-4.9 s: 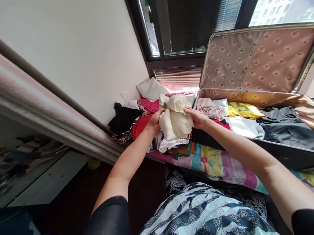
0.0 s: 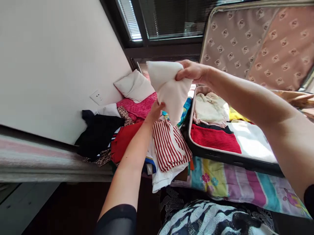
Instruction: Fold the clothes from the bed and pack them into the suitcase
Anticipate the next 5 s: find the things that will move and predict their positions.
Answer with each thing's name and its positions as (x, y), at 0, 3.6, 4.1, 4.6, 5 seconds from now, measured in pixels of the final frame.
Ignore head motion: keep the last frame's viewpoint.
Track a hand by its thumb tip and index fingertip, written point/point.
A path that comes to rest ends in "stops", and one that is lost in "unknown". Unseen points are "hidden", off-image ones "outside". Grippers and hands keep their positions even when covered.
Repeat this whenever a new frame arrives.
off-white folded cloth: (169, 88) (263, 144) (263, 144) hidden hidden
turquoise floral garment: (185, 110) hidden (264, 121) (261, 137) (247, 132)
right hand: (171, 82)/(165, 74) (245, 152)/(236, 146) (282, 114)/(272, 98) (257, 142)/(255, 120) (249, 149)/(241, 133)

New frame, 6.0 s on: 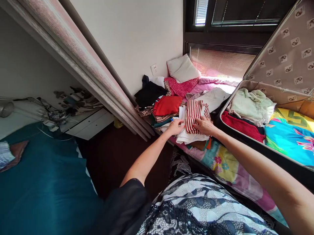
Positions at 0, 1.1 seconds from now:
left hand: (183, 126)/(184, 123) (189, 124)/(191, 120)

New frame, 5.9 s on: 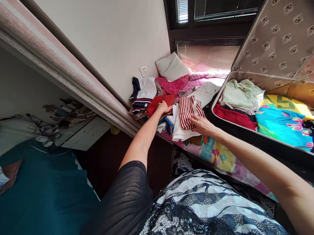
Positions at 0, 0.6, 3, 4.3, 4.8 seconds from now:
red and white striped shirt: (190, 112) (188, 109) (186, 113) outside outside
right hand: (193, 129)/(187, 118) (194, 121)/(191, 121) (192, 101)/(191, 98) outside outside

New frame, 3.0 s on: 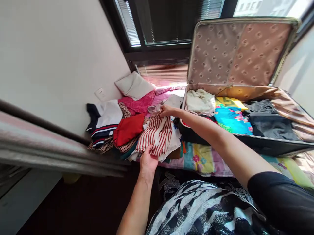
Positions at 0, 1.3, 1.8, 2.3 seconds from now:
red and white striped shirt: (157, 134) (261, 98) (259, 100) (252, 104)
plain white shirt: (173, 142) (173, 142) (173, 142) (165, 137)
right hand: (161, 117)/(160, 114) (260, 104)/(260, 101) (249, 108)/(252, 107) (220, 107)/(217, 100)

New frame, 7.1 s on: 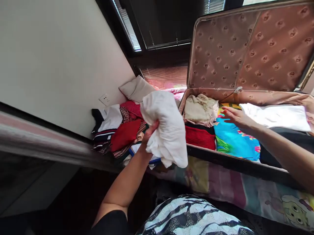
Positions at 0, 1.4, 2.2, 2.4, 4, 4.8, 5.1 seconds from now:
white shirt with colorful print: (166, 125) (236, 107) (230, 112) (226, 110) (222, 110) (222, 128) (222, 128)
white and blue jersey: (142, 155) (142, 155) (142, 155) (142, 155) (142, 155) (181, 140) (198, 133)
left hand: (162, 118)/(165, 113) (224, 108)/(223, 107) (228, 117)/(227, 113) unknown
right hand: (220, 111)/(217, 108) (245, 95)/(254, 94) (234, 100)/(237, 95) (238, 100)/(241, 95) (222, 109)/(226, 103) (178, 148)/(171, 137) (208, 121)/(204, 111)

